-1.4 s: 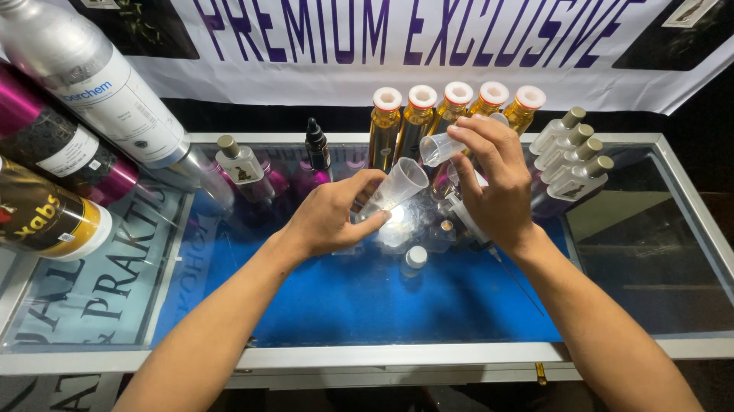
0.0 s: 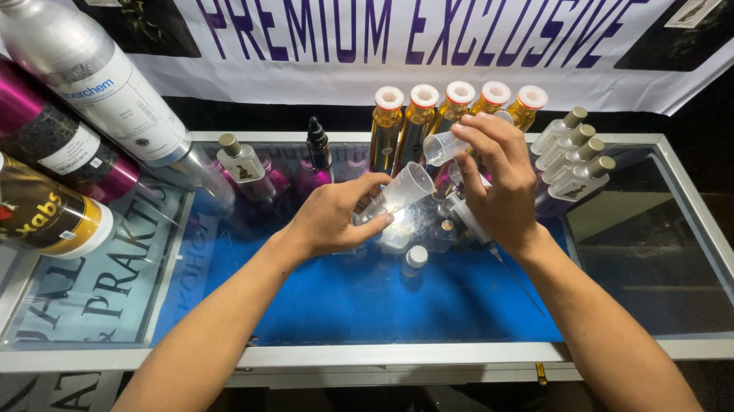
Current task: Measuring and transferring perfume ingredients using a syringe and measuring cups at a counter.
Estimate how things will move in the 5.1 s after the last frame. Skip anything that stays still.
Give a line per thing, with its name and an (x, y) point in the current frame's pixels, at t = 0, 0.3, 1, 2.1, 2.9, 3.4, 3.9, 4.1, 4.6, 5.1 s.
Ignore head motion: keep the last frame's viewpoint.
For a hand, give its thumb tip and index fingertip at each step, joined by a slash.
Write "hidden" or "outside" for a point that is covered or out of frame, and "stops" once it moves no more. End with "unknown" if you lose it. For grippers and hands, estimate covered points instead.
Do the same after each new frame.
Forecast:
narrow clear plastic measuring cylinder: (464, 136) (465, 136) (465, 136) (466, 136) (464, 140) (457, 145) (432, 162) (427, 165) stops
left hand: (389, 217)/(392, 184) (389, 217)/(392, 183) (389, 218)/(394, 183) (389, 217)/(392, 183) (388, 217)/(393, 182) (388, 215)/(392, 181) (398, 217)/(392, 182) (398, 217)/(396, 187) (391, 228)/(403, 189) (391, 235)/(401, 188)
right hand: (456, 151)/(452, 124) (457, 150)/(454, 124) (457, 150)/(454, 124) (457, 150)/(453, 126) (457, 150)/(449, 134) (450, 158)/(427, 154) (423, 170)/(441, 140) (416, 172)/(432, 143) (454, 154)/(460, 144) (476, 194)/(499, 189)

